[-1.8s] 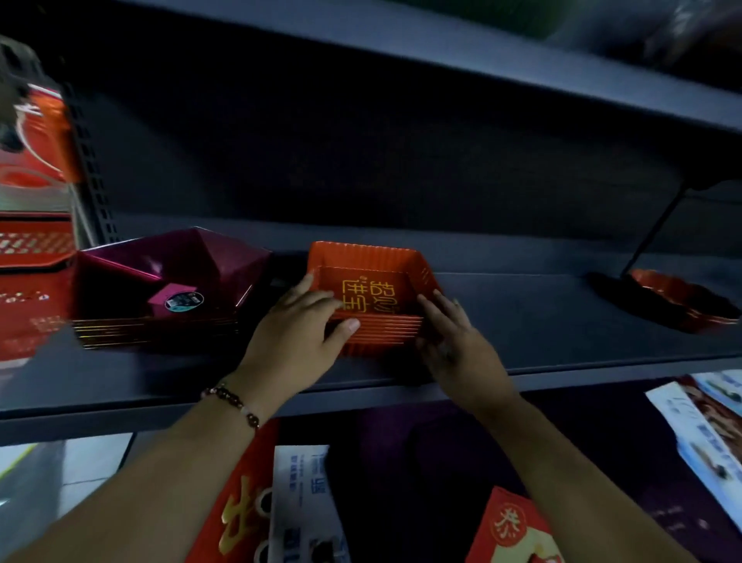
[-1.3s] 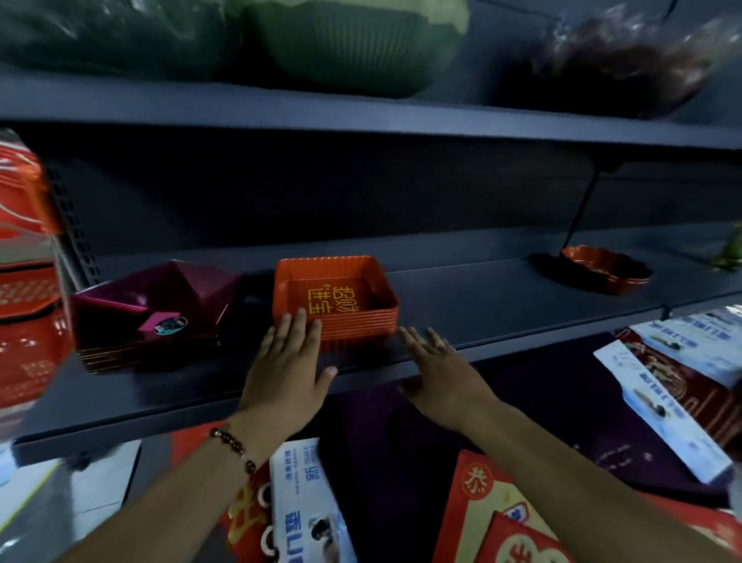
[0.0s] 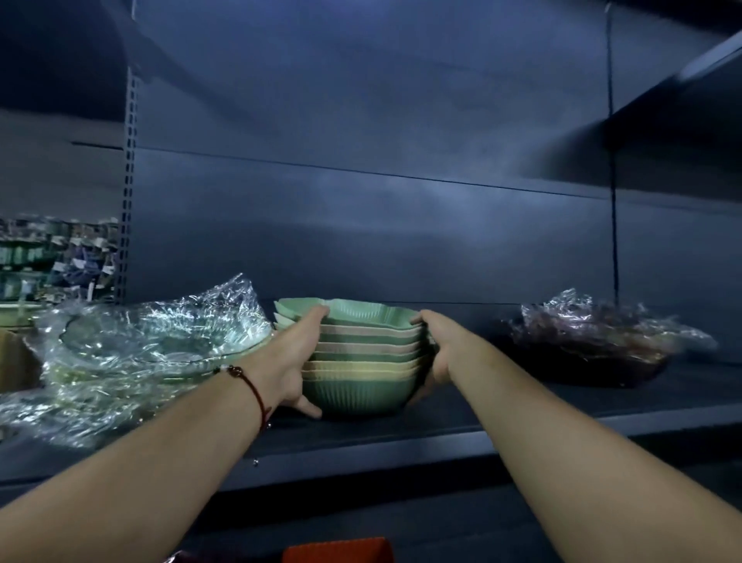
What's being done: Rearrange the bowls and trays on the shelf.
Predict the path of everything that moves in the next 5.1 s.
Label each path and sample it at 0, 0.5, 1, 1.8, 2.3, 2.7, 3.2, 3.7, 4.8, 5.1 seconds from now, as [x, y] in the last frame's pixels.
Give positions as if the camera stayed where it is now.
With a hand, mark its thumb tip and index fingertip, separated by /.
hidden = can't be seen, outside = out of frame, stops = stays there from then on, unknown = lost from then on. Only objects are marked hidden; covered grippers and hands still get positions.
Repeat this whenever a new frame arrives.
stack of red square trays: [339, 554] [339, 554] [339, 554] [339, 554] [339, 554] [339, 554] [339, 554] outside outside outside
stack of green octagonal bowls: [354, 355] [398, 360] [585, 428] outside outside [492, 558] [484, 542] stops
left hand: [333, 302]/[335, 335] [353, 349]/[360, 354] [532, 503]/[509, 463] outside outside outside/[460, 560] outside outside outside outside
right hand: [398, 325]/[388, 347] [458, 367]/[445, 369] outside/[669, 494] outside outside outside outside outside outside outside

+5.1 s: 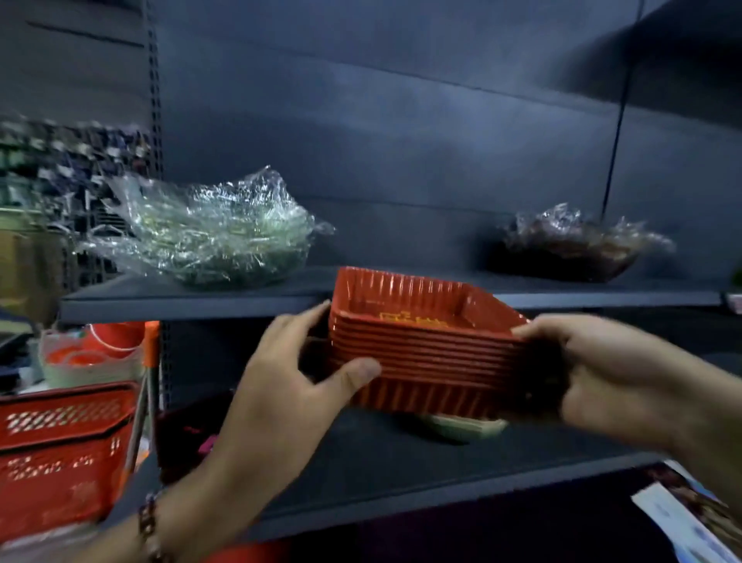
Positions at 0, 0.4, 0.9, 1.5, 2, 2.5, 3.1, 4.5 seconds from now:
stack of red square trays: [427, 345] [408, 258] [391, 262] [393, 257] [384, 253] [410, 248] stops
plastic-wrapped clear green bowls: [215, 234] [215, 234] [215, 234] [215, 234] [215, 234] [241, 239] [233, 241] [357, 446]
left hand: [382, 363]/[351, 300] [372, 244]/[362, 230] [379, 258]/[369, 218] [377, 251]/[379, 220] [374, 262]/[372, 222] [211, 197]/[203, 186] [165, 202]/[167, 229] [342, 474]/[296, 428]
right hand: [507, 346]/[487, 348] [450, 226]/[450, 237] [407, 270]/[418, 224] [408, 262]/[414, 232] [403, 263]/[414, 218] [295, 192]/[306, 219] [278, 243]/[271, 241] [410, 435]/[417, 431]

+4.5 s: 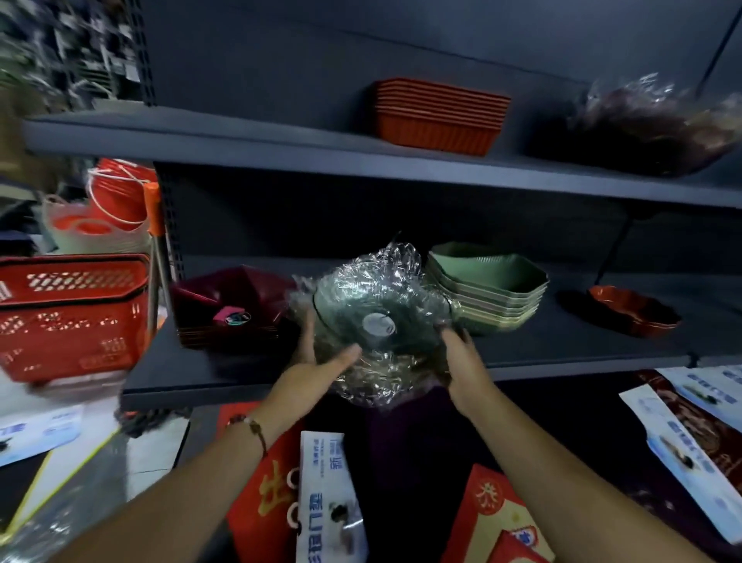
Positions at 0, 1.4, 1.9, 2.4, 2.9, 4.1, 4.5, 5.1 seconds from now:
stack of red square trays: [438, 117] [438, 117] [438, 117] [438, 117] [438, 117] [440, 112] [437, 120] [419, 124]
plastic-wrapped clear green bowls: [377, 327] [376, 310] stops
stack of magenta pentagonal trays: [232, 308] [241, 323] [246, 353] [282, 223] [288, 121] [296, 194] [273, 191] [253, 189]
left hand: [366, 351]/[316, 305] [224, 376]/[219, 348] [179, 396]/[155, 356] [113, 290]/[64, 209] [284, 64]/[239, 60] [265, 47]/[250, 32] [278, 40]/[249, 13] [688, 103]/[683, 88]
right hand: [434, 321]/[440, 319] [254, 328]/[278, 325] [260, 374]/[260, 372] [324, 223]/[318, 224] [370, 53]/[363, 73] [452, 62]/[483, 88] [472, 61]/[489, 90] outside

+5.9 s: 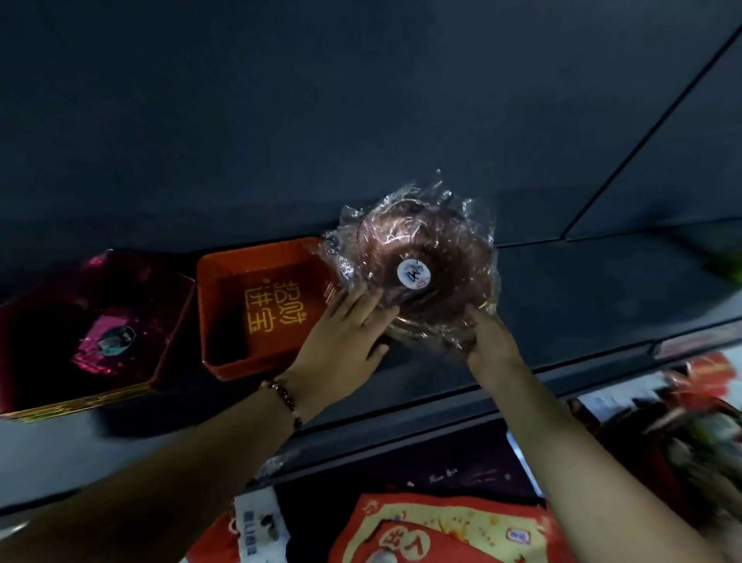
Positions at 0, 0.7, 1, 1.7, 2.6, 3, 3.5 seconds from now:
stack of green octagonal bowls: [368, 393] [368, 393] [372, 383] [373, 389] [363, 371] [363, 369] [369, 381]
plastic-wrapped clear green bowls: [259, 429] [259, 429] [261, 403] [244, 377] stops
plastic-wrapped brown bowls: [420, 267] [416, 308] stops
red scalloped dishes: [504, 359] [504, 359] [504, 359] [504, 359] [494, 360] [443, 372] [453, 417]
left hand: [387, 343]/[394, 300] [321, 478]/[325, 438] [287, 466]/[283, 433] [347, 451]/[341, 420] [400, 401]/[414, 383] [401, 402]/[411, 383] [413, 421]/[423, 400]
right hand: [463, 303]/[459, 298] [381, 465]/[386, 423] [371, 442]/[378, 410] [378, 432]/[383, 405] [492, 374]/[487, 367] [443, 383]/[438, 367] [408, 414]/[415, 386]

